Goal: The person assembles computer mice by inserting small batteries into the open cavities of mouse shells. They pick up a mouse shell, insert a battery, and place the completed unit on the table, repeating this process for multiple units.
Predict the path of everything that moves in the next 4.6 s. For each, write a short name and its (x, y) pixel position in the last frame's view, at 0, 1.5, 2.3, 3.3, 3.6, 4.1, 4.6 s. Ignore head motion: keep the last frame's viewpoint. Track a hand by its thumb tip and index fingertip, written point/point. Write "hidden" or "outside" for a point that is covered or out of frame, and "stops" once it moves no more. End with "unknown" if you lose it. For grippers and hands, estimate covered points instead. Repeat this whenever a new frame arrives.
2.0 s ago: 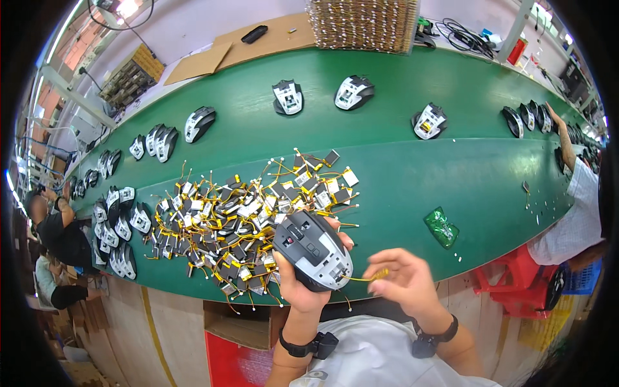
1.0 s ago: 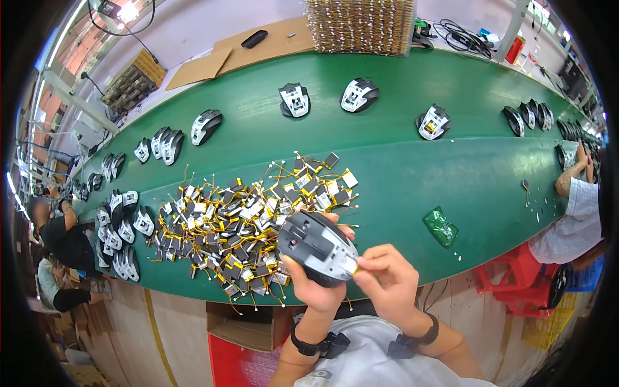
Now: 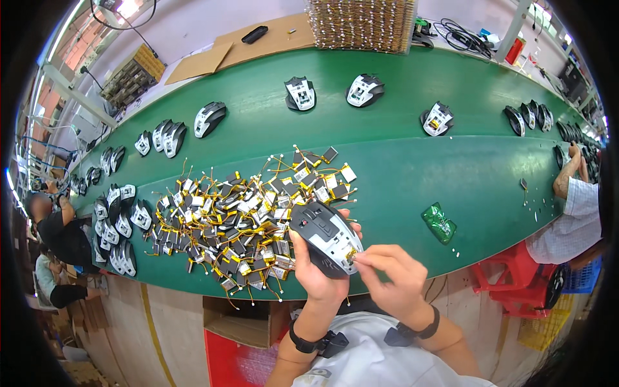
black and silver mouse shell: (327, 239) (341, 243) (323, 240) (335, 240) (353, 241) (422, 117) (428, 115)
black and silver mouse shell: (365, 90) (365, 90) (365, 90) (365, 90) (365, 90) (365, 90) (382, 92)
small battery with yellow wires: (351, 255) (363, 263) (346, 256) (357, 258) (374, 253) hidden hidden
left hand: (287, 234)/(322, 206) (302, 232)/(341, 211) (286, 235)/(323, 212) (300, 230)/(338, 209) (325, 224)/(364, 214) (340, 258)/(347, 230) (290, 265)/(308, 241)
right hand: (358, 262)/(361, 256) (365, 282)/(367, 272) (360, 284)/(352, 263) (368, 277)/(358, 268) (370, 273)/(375, 264) (422, 129)/(424, 123) (353, 90)/(380, 80)

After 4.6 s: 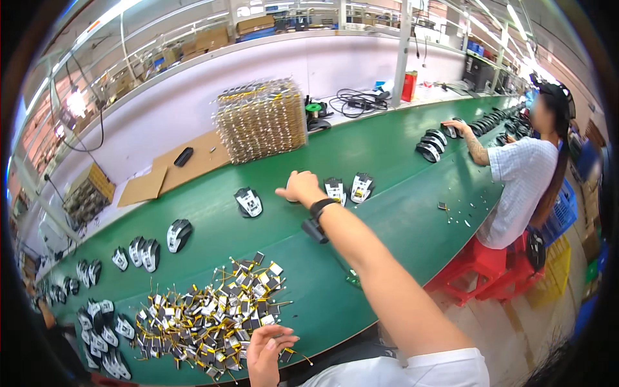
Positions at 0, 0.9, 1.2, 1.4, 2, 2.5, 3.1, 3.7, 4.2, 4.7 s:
black and silver mouse shell: (293, 193) (238, 347) (248, 344) (251, 342) (252, 333) (258, 328) (268, 331) (273, 326) (271, 324) (261, 326)
small battery with yellow wires: hidden (289, 355) (298, 353) (302, 352) (320, 347) hidden hidden hidden hidden (320, 343)
left hand: (263, 340)/(273, 320) (209, 348)/(227, 320) (231, 346)/(249, 318) (235, 343)/(252, 316) (245, 336)/(256, 312) (248, 328)/(267, 309) (248, 324)/(276, 308) (254, 320)/(281, 309) (249, 320)/(279, 307) (231, 338)/(246, 298)
right hand: (279, 193)/(299, 177) (329, 364)/(317, 365) (326, 360)/(314, 359) (328, 360)/(316, 358) (308, 343)/(303, 343) (306, 343)/(303, 337) (318, 344)/(306, 340) (321, 341)/(316, 335) (316, 340)/(306, 335) (309, 344)/(302, 344)

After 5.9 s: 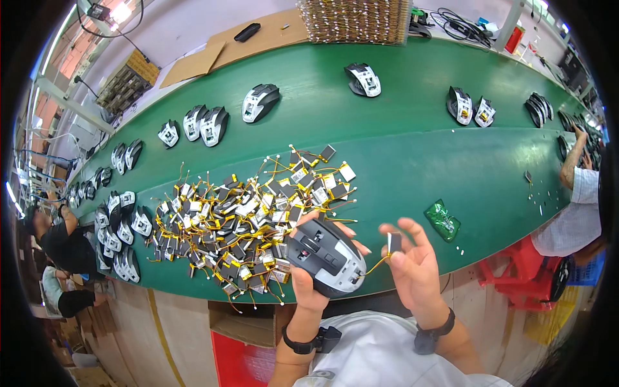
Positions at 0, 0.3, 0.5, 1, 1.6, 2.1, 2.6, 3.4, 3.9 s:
black and silver mouse shell: (326, 256) (315, 251) (317, 250) (320, 252) (330, 256) (340, 254) (338, 252) (326, 248) (395, 143)
small battery with yellow wires: (395, 243) (355, 282) (346, 278) (346, 277) (353, 278) (359, 269) (357, 267) (350, 264) (414, 154)
left hand: (293, 275)/(311, 210) (268, 248)/(305, 207) (273, 237)/(314, 212) (278, 234)/(323, 213) (290, 234)/(335, 213) (302, 237)/(339, 214) (295, 233)/(336, 213) (282, 229)/(328, 205) (341, 227)/(336, 194)
right hand: (396, 253)/(400, 226) (362, 288)/(363, 271) (363, 284)/(350, 275) (365, 281)/(364, 272) (366, 284)/(357, 277) (368, 271)/(378, 267) (364, 269)/(364, 262) (375, 284)/(363, 264) (417, 148)/(411, 128)

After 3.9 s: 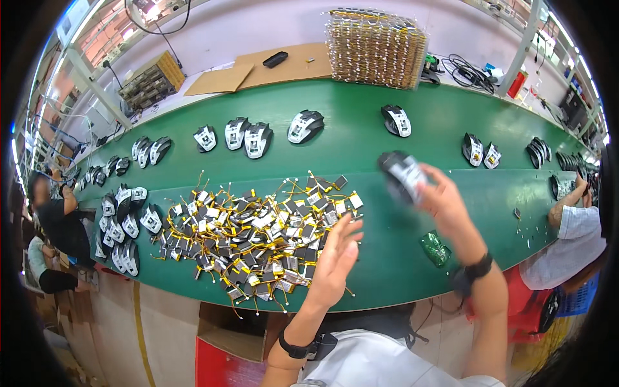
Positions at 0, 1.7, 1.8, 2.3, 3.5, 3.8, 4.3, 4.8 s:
black and silver mouse shell: (403, 177) (432, 157) stops
black and silver mouse shell: (396, 120) (311, 271) (314, 269) (316, 267) (331, 267) (332, 267) (324, 266) (322, 271)
small battery with yellow wires: (418, 187) (437, 166) stops
small battery with yellow wires: hidden (347, 244) (386, 270) (374, 283) hidden hidden hidden hidden
left hand: (352, 244)/(348, 217) (294, 267)/(311, 241) (300, 265)/(312, 239) (297, 264)/(313, 237) (309, 250)/(339, 248) (305, 247)/(337, 246) (303, 255)/(324, 238) (311, 282)/(319, 238)
right hand: (419, 184)/(415, 167) (366, 226)/(364, 224) (372, 247)/(366, 242) (354, 287)/(355, 278) (368, 288)/(366, 281) (368, 288)/(363, 280) (363, 292)/(359, 287) (351, 287)/(347, 292)

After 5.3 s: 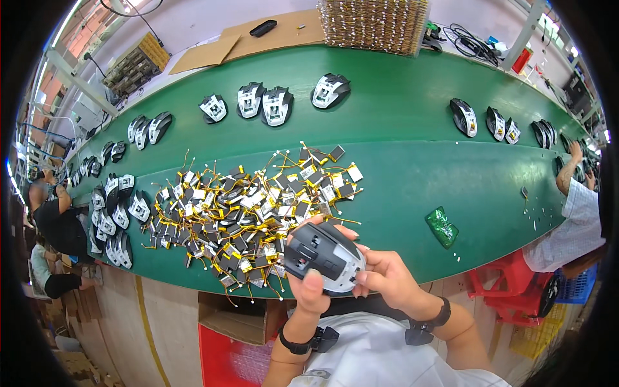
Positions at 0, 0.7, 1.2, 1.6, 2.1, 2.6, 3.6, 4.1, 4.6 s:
black and silver mouse shell: (324, 256) (320, 247) (318, 242) (327, 244) (327, 247) (341, 251) (329, 235) (340, 236) (344, 239)
small battery with yellow wires: hidden (359, 267) (355, 261) (354, 266) (354, 272) (366, 271) (353, 243) (365, 248) (368, 263)
left hand: (315, 274)/(320, 218) (291, 245)/(310, 206) (284, 237)/(311, 205) (294, 225)/(329, 211) (297, 225)/(334, 212) (325, 234)/(350, 214) (291, 220)/(326, 199) (307, 221)/(338, 203) (319, 226)/(346, 198)
right hand: (355, 276)/(344, 271) (362, 272)/(364, 260) (363, 268)/(365, 257) (376, 276)/(358, 264) (375, 281)/(357, 268) (371, 269)/(377, 253) (363, 270)/(354, 246) (380, 258)/(370, 252) (369, 266)/(359, 242)

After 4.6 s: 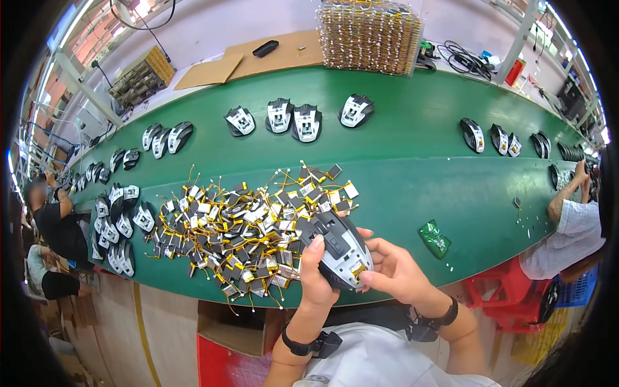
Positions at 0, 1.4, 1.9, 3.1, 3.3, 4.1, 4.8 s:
black and silver mouse shell: (337, 251) (412, 162) (421, 141) stops
black and silver mouse shell: (356, 110) (356, 110) (356, 110) (285, 271) (286, 271) (299, 264) (320, 266)
small battery with yellow wires: (359, 273) (425, 181) (429, 151) stops
small battery with yellow wires: hidden hidden hidden hidden (348, 231) (364, 278) hidden
left hand: (315, 240)/(341, 214) (317, 246)/(324, 215) (282, 269)/(286, 246) (270, 266)/(289, 234) (276, 265)/(292, 233) (292, 272)/(296, 227) (291, 246)/(318, 225)
right hand: (363, 277)/(354, 255) (420, 187)/(410, 183) (399, 100)/(418, 95) (348, 226)/(348, 216) (375, 216)/(367, 212) (347, 277)/(346, 275) (365, 292)/(357, 280)

